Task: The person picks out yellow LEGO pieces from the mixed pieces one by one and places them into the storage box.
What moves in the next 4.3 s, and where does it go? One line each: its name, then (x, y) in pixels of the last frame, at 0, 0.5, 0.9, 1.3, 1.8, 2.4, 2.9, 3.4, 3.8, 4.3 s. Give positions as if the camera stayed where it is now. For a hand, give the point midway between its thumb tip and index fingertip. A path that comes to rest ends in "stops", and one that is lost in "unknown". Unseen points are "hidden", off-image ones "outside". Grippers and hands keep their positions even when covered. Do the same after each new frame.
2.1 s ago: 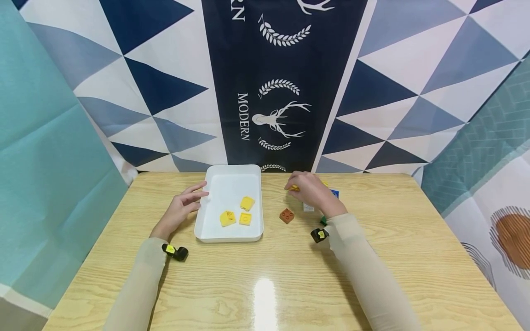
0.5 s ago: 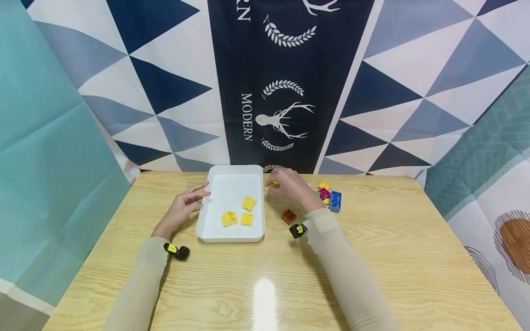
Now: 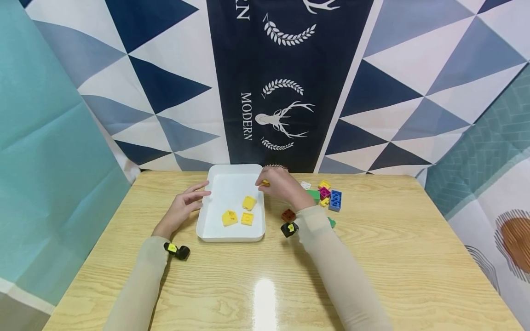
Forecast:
yellow square LEGO brick: (265, 184) (254, 184) (246, 182) (242, 184) (236, 185) (233, 192) (233, 196) (233, 200) (233, 205) (233, 206)
right hand: (266, 188) (255, 188) (248, 187) (244, 189) (238, 192) (235, 198) (236, 204) (237, 208) (239, 211) (240, 213)

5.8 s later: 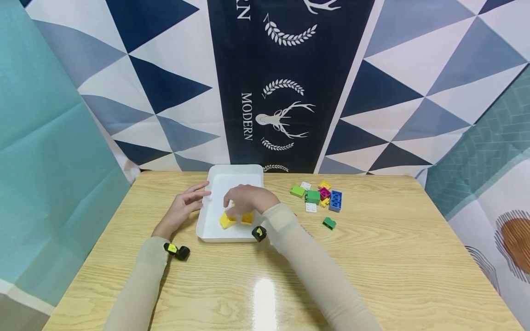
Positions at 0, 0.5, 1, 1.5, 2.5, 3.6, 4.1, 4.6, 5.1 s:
right hand: (234, 212) (237, 205) (245, 194) (255, 187) (280, 183) (311, 182) (322, 183) (322, 186) (324, 188)

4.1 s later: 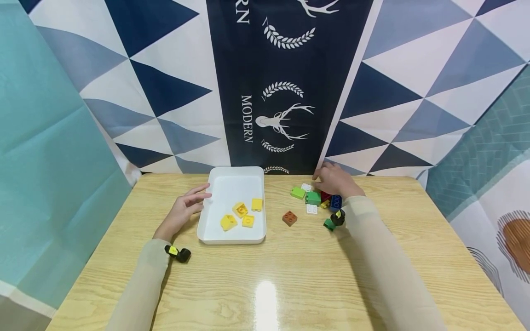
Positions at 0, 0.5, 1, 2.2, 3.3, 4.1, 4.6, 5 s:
right hand: (322, 184) (322, 187) (324, 189) (326, 190) (325, 189) (324, 184) (320, 182) (308, 182)

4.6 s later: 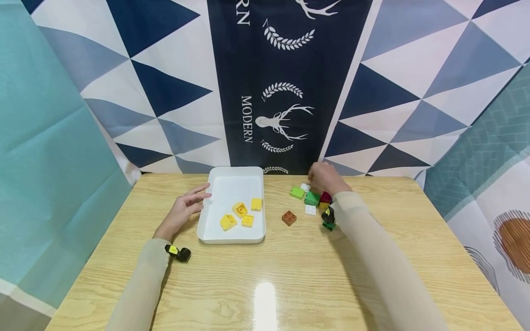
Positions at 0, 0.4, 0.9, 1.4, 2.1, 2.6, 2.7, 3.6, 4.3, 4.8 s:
right hand: (319, 182) (307, 182) (295, 177) (283, 176) (262, 179) (252, 184) (252, 186) (251, 203) stops

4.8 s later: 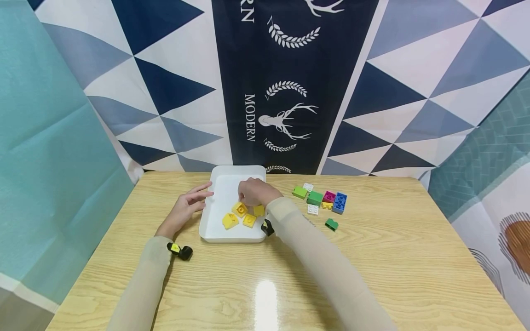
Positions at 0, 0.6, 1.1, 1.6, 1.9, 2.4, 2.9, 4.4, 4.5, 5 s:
right hand: (251, 203) (253, 198) (256, 199) (266, 197) (274, 197) (288, 197) (305, 197) (328, 207) stops

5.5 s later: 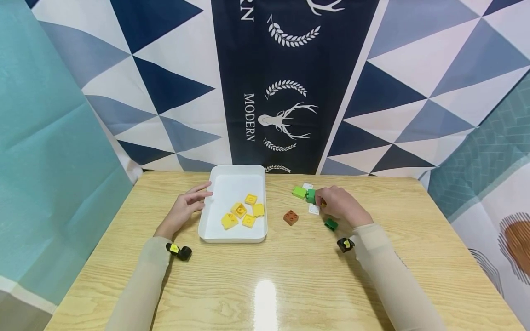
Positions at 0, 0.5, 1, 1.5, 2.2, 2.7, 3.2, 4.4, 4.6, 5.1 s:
small yellow LEGO brick: (323, 203) (324, 204) (325, 199) (325, 192) (314, 182) (298, 179) (279, 180) (249, 197) (248, 199) (246, 206)
right hand: (331, 209) (330, 208) (337, 203) (337, 197) (318, 187) (302, 183) (283, 184) (254, 200) (254, 204) (254, 208)

